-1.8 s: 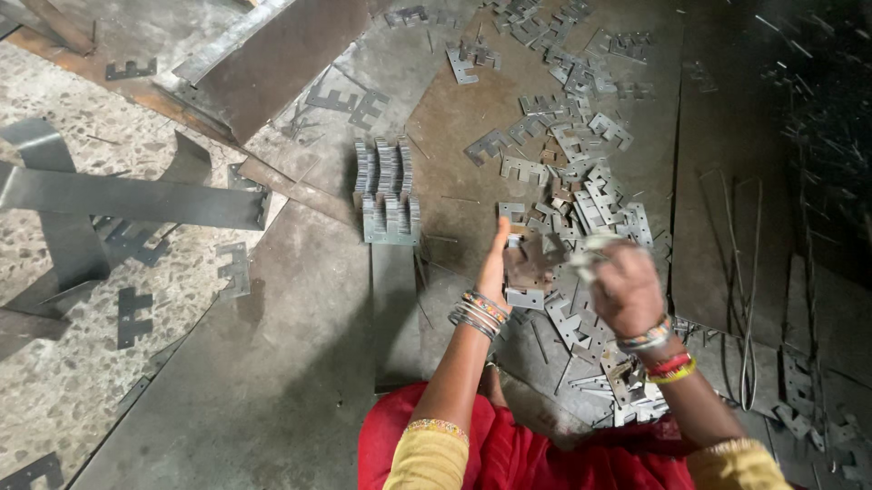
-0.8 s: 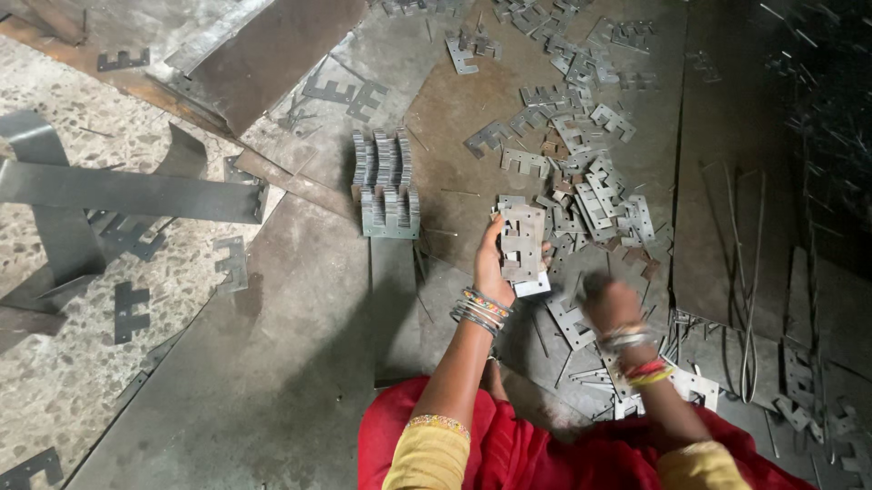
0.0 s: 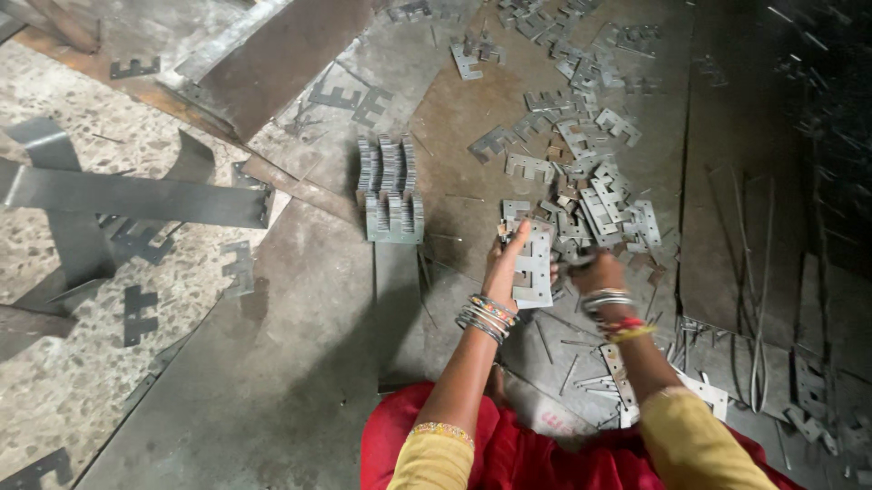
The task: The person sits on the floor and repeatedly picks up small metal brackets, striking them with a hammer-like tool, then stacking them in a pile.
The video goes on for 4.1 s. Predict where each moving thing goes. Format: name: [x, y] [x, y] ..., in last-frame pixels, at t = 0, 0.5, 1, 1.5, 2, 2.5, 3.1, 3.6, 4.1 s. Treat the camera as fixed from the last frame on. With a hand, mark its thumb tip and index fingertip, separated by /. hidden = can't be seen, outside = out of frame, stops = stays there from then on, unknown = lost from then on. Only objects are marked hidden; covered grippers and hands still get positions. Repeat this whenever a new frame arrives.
stack of E-shaped metal plates: [531, 264] [524, 260] [526, 265] [529, 264] [526, 264] [523, 256] [524, 262] [522, 264] [568, 344]
left hand: [524, 225]/[540, 237] [512, 222]/[521, 231] [501, 219]/[532, 236] [497, 216]/[539, 233] [498, 218]/[533, 231] [495, 217]/[508, 214] [510, 219]/[520, 226] [537, 250]/[533, 240] [543, 343]/[553, 329]
right hand: [570, 268]/[583, 250] [594, 301]/[609, 286] [587, 282]/[597, 261] [597, 307]/[609, 285] [595, 306]/[604, 283] [571, 276]/[565, 267] [608, 290]/[605, 281] [557, 368]/[555, 343] [564, 371]/[592, 323]

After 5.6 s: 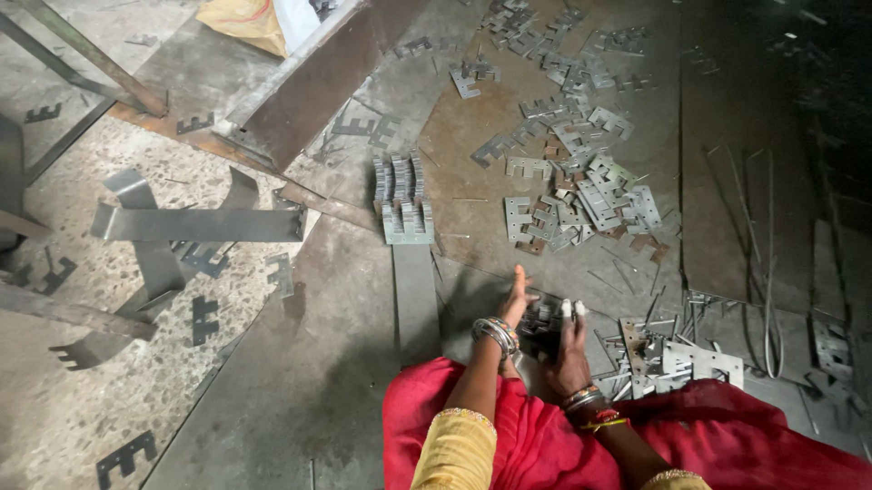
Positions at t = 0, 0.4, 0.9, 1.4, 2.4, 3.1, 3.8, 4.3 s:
stack of E-shaped metal plates: [544, 324] [548, 324] [543, 323] [520, 309] [402, 236] stops
handful of loose metal plates: [609, 201] [609, 201] [609, 201] [609, 201] [609, 201] [602, 197] [581, 230] [578, 272]
left hand: [517, 269]/[533, 279] [517, 269]/[535, 279] [539, 268]/[531, 281] [580, 314]/[560, 295] [492, 232]/[488, 234] [511, 239]/[513, 245] stops
right hand: [545, 350]/[571, 303] [554, 345]/[579, 299] [548, 347]/[562, 306] [532, 323]/[537, 293] [414, 261]/[412, 218] [607, 187]/[641, 169] [574, 241]/[595, 225] [575, 265]/[587, 253]

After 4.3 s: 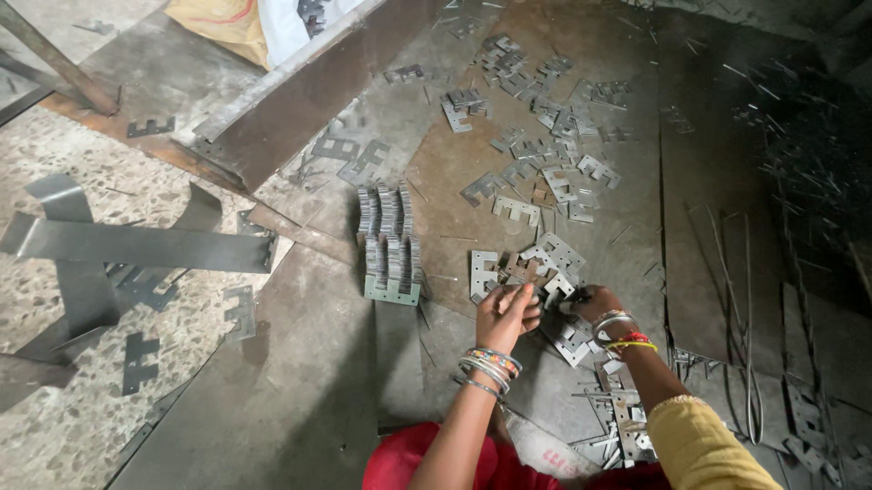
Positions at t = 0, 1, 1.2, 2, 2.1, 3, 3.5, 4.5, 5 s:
left hand: [526, 287]/[525, 290] [522, 295]/[510, 283] [522, 284]/[516, 279] [521, 294]/[518, 279] [518, 295]/[515, 281] [513, 275]/[524, 279] [508, 275]/[515, 282] [533, 289]/[536, 294] [515, 278]/[546, 298]
right hand: [567, 309]/[578, 296] [592, 301]/[588, 287] [585, 299]/[579, 280] [557, 339]/[567, 315] [550, 345]/[559, 326] [598, 341]/[612, 315] [592, 343]/[608, 313] [602, 318]/[610, 303] [634, 369]/[614, 343]

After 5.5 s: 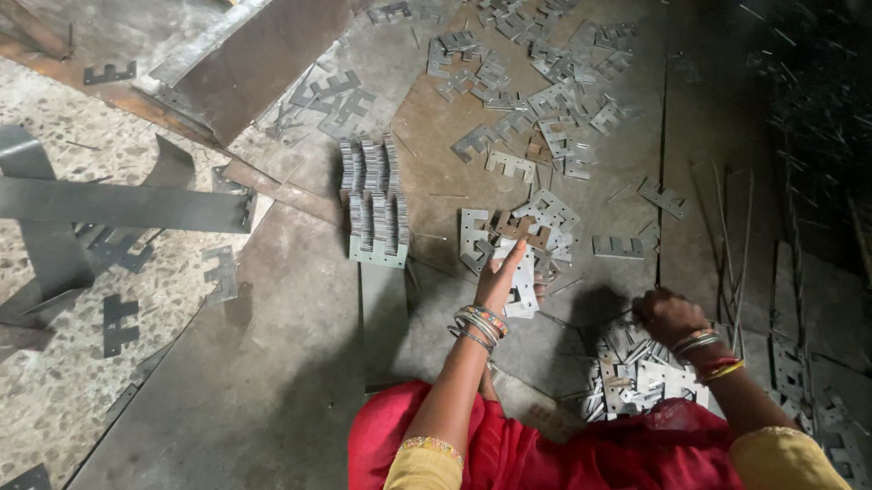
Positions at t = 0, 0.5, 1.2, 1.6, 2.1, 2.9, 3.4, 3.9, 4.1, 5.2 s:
left hand: [521, 243]/[529, 257] [529, 249]/[525, 254] [514, 248]/[523, 250] [504, 242]/[509, 247] [509, 238]/[516, 248] [508, 252]/[494, 245] [516, 248]/[503, 245] [508, 246]/[511, 248] [502, 242]/[505, 246] [500, 227]/[496, 236]
right hand: [640, 316]/[627, 305] [639, 310]/[633, 294] [617, 340]/[607, 307] [615, 342]/[614, 311] [584, 273]/[581, 246] [570, 266]/[564, 257] [568, 270]/[569, 261] [564, 289]/[571, 268] [564, 292]/[572, 272] [585, 277]/[581, 261]

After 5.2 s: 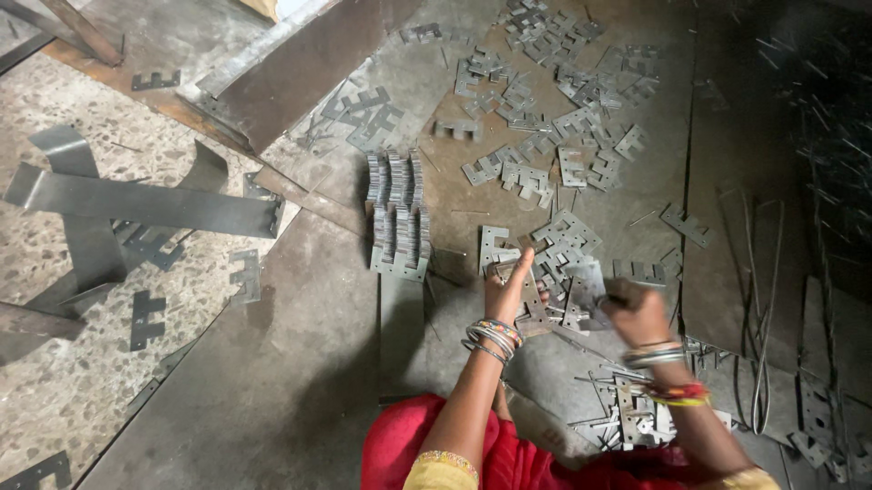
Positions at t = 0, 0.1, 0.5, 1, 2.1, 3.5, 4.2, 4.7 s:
left hand: [524, 247]/[518, 257] [520, 246]/[519, 257] [520, 252]/[528, 264] [521, 255]/[531, 259] [512, 252]/[537, 264] [491, 255]/[535, 260] [524, 262]/[523, 259] [524, 258]/[525, 254]
right hand: [607, 302]/[602, 286] [607, 293]/[602, 272] [571, 310]/[593, 305] [588, 304]/[588, 279] [575, 291]/[582, 276] [592, 294]/[601, 272] [630, 320]/[627, 307] [557, 303]/[564, 277]

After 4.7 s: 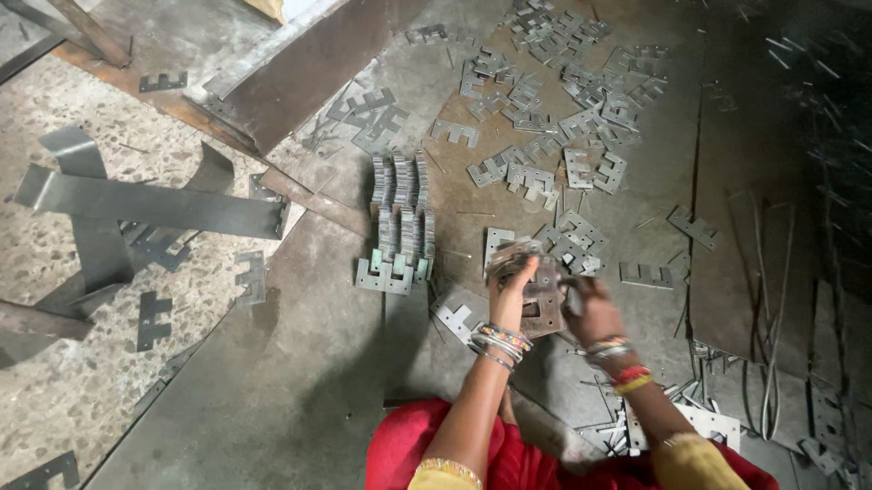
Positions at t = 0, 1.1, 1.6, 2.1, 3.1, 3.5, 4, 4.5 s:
left hand: [531, 261]/[532, 256] [501, 251]/[512, 256] [528, 260]/[529, 262] [547, 274]/[549, 274] [544, 267]/[545, 267] [549, 272]/[555, 275] [547, 265]/[546, 265] [549, 276]/[550, 270]
right hand: [564, 306]/[571, 280] [635, 333]/[638, 313] [635, 308]/[637, 293] [608, 324]/[611, 304] [610, 317]/[610, 297] [591, 322]/[603, 292] [630, 302]/[627, 285] [595, 375]/[590, 351]

